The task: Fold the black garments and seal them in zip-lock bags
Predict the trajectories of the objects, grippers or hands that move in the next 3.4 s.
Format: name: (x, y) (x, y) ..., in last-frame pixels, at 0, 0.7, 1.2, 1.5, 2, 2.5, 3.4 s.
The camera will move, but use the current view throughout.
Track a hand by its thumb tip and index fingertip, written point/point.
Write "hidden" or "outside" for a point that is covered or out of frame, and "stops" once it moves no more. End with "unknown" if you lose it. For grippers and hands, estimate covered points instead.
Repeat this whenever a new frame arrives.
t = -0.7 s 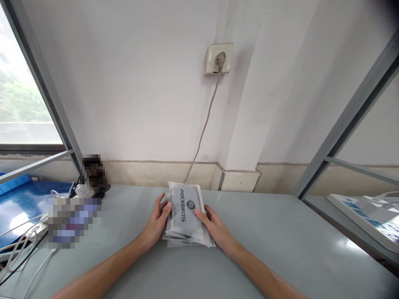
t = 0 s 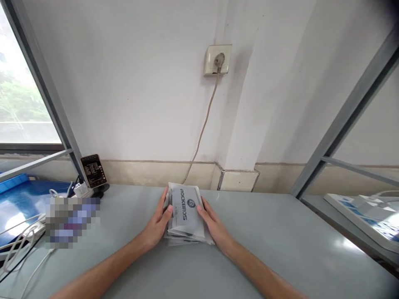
left hand: (171, 206)/(166, 190) (183, 235)/(185, 209) (176, 217)/(184, 204) (179, 218)/(178, 197) (183, 236)/(175, 196) (166, 200)/(164, 193) (176, 215)/(166, 192)
right hand: (198, 205)/(196, 194) (195, 210)/(191, 198) (196, 208)/(192, 198) (201, 204)/(199, 196) (198, 206)/(197, 201) (204, 202)/(204, 200) (198, 208)/(196, 198)

